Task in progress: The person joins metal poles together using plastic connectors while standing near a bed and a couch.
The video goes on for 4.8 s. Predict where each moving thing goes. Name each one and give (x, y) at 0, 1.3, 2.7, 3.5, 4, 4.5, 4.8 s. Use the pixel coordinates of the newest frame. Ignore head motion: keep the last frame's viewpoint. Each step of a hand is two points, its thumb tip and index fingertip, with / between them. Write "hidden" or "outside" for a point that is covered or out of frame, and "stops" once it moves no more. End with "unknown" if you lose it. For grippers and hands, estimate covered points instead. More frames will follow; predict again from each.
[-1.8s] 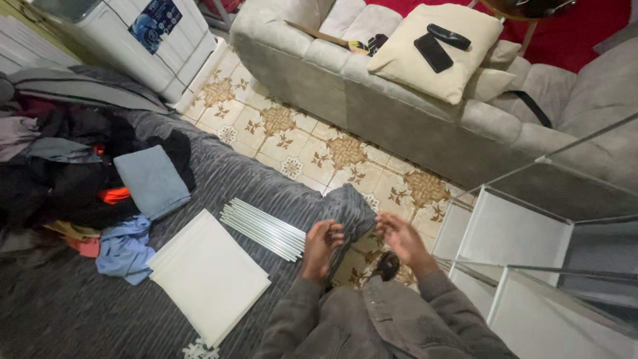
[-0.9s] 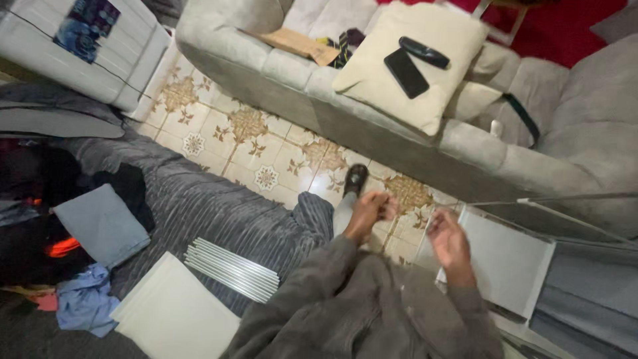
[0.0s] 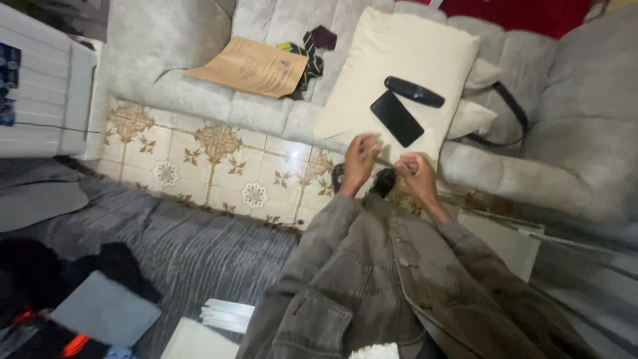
left hand: (375, 145)/(369, 134) (386, 131)/(391, 100) (390, 132)/(398, 99) (389, 137)/(377, 137) (416, 166)/(408, 162) (461, 205)/(454, 203) (499, 254)/(492, 249)
right hand: (398, 168)/(402, 159) (420, 143)/(425, 135) (419, 140)/(424, 133) (421, 143)/(419, 139) (451, 170)/(444, 166) (489, 226)/(482, 219) (527, 268)/(515, 258)

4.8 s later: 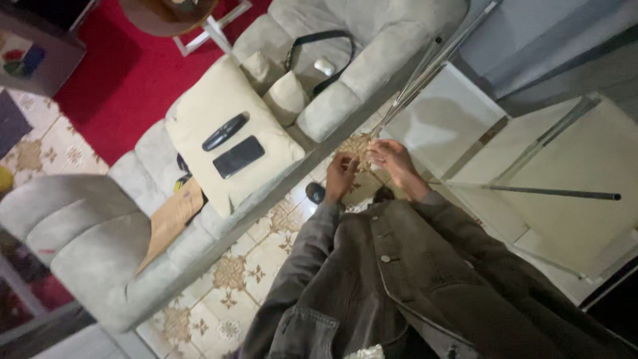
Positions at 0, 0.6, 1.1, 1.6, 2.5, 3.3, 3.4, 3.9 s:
silver metal pole: (467, 36) (467, 36) (427, 119) (422, 135) (494, 125) (483, 143) (485, 137) (500, 138)
left hand: (357, 157)/(356, 157) (398, 127)/(390, 115) (402, 96)/(399, 89) (402, 98)/(400, 97) (413, 98)/(411, 85) (460, 148)/(467, 141) (470, 149)/(477, 139) (505, 189)/(524, 172)
right hand: (378, 143)/(374, 143) (404, 116)/(408, 105) (388, 74)/(394, 77) (398, 66)/(399, 84) (441, 63)/(431, 82) (484, 127)/(478, 136) (491, 139)/(487, 142) (512, 193)/(505, 192)

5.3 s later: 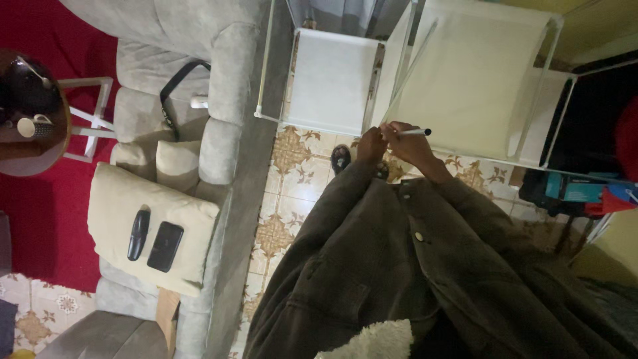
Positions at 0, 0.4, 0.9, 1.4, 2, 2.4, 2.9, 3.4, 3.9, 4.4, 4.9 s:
silver metal pole: (411, 72) (410, 73) (414, 74) (410, 68) (343, 81) (301, 102) (276, 161) (366, 214) (397, 285) outside outside
silver metal pole: (410, 133) (409, 135) (413, 139) (444, 127) (451, 119) (351, 111) (331, 151) (368, 189) (398, 266) outside outside
left hand: (388, 136)/(384, 130) (390, 133)/(388, 131) (390, 134)/(391, 130) (393, 134)/(394, 130) (337, 133)/(331, 114) (300, 153)/(304, 158) (305, 213)/(312, 214) (398, 264)/(392, 256) (441, 319)/(430, 309) outside outside
right hand: (383, 127)/(387, 136) (387, 129)/(392, 138) (391, 129)/(395, 138) (400, 105)/(399, 115) (406, 104)/(405, 108) (344, 120)/(342, 127) (328, 163)/(330, 171) (376, 214)/(382, 218) (407, 292)/(419, 287) outside/(489, 358) outside

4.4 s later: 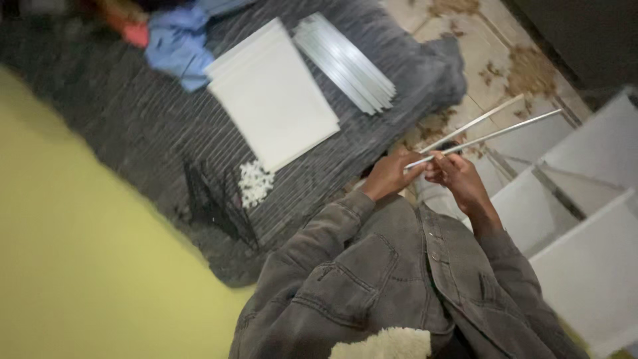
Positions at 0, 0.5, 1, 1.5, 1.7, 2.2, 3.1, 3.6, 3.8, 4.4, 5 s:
silver metal pole: (467, 127) (406, 125) (447, 133) (448, 135) (436, 131) (369, 105) (341, 104) (355, 110) (362, 109) (389, 106) (420, 120)
silver metal pole: (482, 139) (425, 130) (484, 104) (408, 127) (381, 144) (346, 138) (362, 52) (364, 58) (366, 59) hidden hidden
left hand: (423, 167)/(425, 156) (383, 178)/(385, 170) (436, 187)/(431, 182) (444, 196)/(436, 190) (436, 186)/(435, 189) (386, 154)/(390, 155) (374, 137)/(365, 132) (390, 135)/(378, 132) (397, 133)/(384, 131) (403, 136)/(403, 132) (404, 163)/(404, 156)
right hand: (440, 155)/(430, 161) (398, 157)/(398, 165) (440, 172)/(435, 175) (454, 201)/(438, 195) (447, 199)/(438, 195) (433, 163)/(428, 164) (410, 93)/(407, 97) (405, 91)/(404, 97) (408, 87)/(401, 89) (407, 106)/(396, 116) (437, 60)/(436, 65)

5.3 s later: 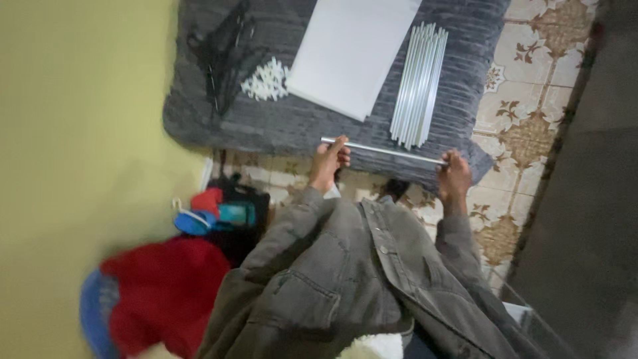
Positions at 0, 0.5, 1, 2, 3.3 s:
silver metal pole: (385, 152) (355, 129) (367, 105) (404, 85) hidden
left hand: (344, 140)/(348, 143) (321, 102)/(327, 105) (331, 102)/(330, 90) (360, 109)/(348, 100) (362, 147)/(368, 151)
right hand: (456, 154)/(451, 155) (408, 173)/(406, 175) (389, 163)/(383, 165) (403, 137)/(398, 131) (385, 191)/(383, 186)

